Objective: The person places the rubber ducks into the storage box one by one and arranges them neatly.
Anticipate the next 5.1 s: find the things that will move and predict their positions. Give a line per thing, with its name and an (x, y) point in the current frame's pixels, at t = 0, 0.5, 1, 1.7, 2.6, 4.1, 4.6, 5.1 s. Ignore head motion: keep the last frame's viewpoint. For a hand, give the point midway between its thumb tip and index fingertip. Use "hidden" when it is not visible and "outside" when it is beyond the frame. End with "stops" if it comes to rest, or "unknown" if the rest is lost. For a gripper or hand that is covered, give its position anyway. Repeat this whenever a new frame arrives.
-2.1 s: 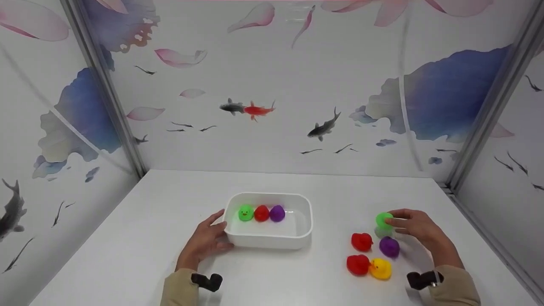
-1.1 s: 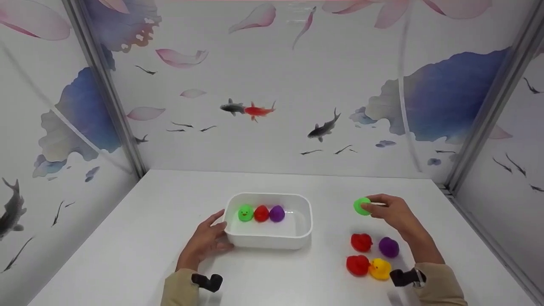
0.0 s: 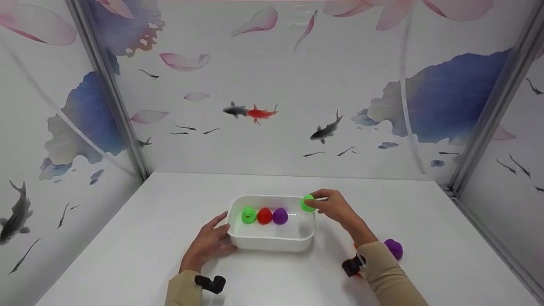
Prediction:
green rubber duck: (309, 203) (300, 205) (296, 213) stops
right hand: (310, 199) (303, 203) (299, 210) (298, 213) (320, 201) (390, 235) (394, 246) (393, 247)

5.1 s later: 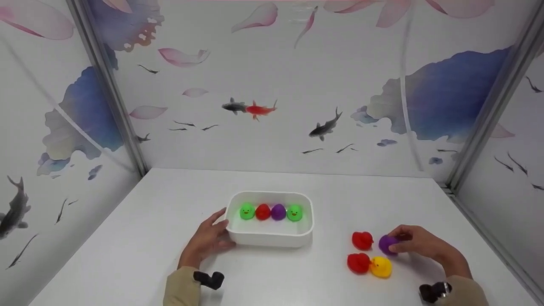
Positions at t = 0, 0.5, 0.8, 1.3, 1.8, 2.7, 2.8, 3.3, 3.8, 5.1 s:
purple rubber duck: (388, 245) (382, 231) (373, 222) (353, 215) (326, 202) (267, 189) (262, 191) (249, 207) (246, 219) (243, 225)
right hand: (391, 243) (385, 230) (375, 220) (355, 214) (327, 200) (268, 191) (264, 191) (249, 206) (248, 219) (248, 217)

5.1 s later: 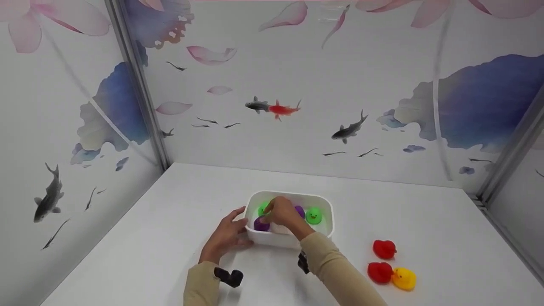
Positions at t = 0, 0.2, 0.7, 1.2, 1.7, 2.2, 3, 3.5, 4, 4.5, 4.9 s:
red rubber duck: (384, 249) (384, 249) (384, 249) (384, 249) (384, 249) (384, 249) (386, 248) (384, 239) (383, 231) (373, 214) (350, 204)
right hand: (267, 217) (274, 210) (296, 206) (348, 212) (371, 222) (388, 232) (388, 245) (385, 238) (383, 229) (373, 212) (351, 200)

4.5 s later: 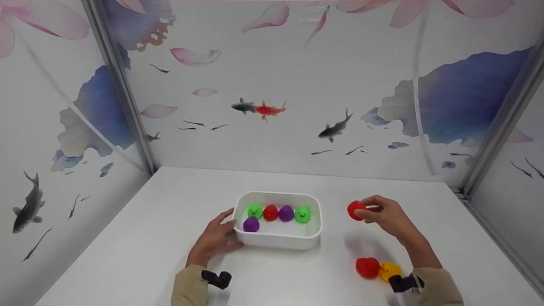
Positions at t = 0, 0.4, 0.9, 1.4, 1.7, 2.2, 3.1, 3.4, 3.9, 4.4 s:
red rubber duck: (357, 211) (334, 201) (304, 198) (283, 205) (274, 214) (272, 220) (271, 225) stops
right hand: (359, 209) (337, 197) (305, 196) (285, 203) (278, 211) (275, 216) (273, 221) (272, 221) (270, 222) (275, 215)

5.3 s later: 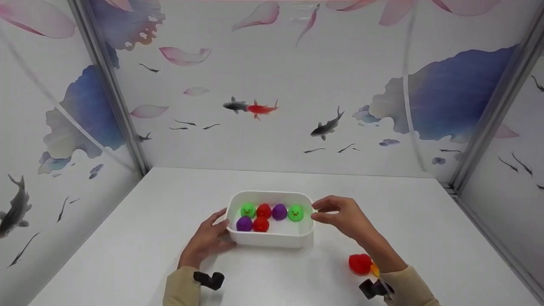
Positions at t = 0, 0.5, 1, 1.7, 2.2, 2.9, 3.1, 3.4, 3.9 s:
red rubber duck: (360, 263) (360, 263) (360, 263) (360, 263) (360, 264) (356, 254) (353, 249) (348, 245) (327, 224)
right hand: (315, 211) (338, 224) (352, 235) (361, 252) (364, 259) (360, 253) (356, 249) (350, 243) (328, 222)

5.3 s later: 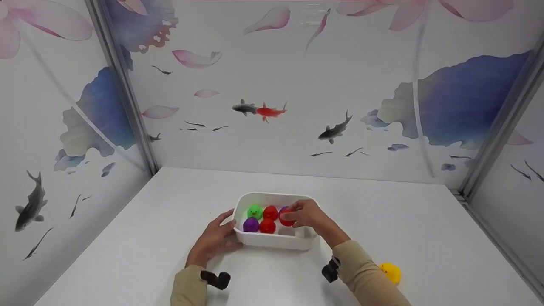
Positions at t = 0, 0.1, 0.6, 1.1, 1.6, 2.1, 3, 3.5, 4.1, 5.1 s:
red rubber duck: (287, 218) (288, 219) (288, 224) (287, 228) stops
right hand: (288, 214) (289, 216) (289, 220) (287, 224) (285, 226) (288, 218) (321, 212) (354, 223) (377, 239) (387, 265)

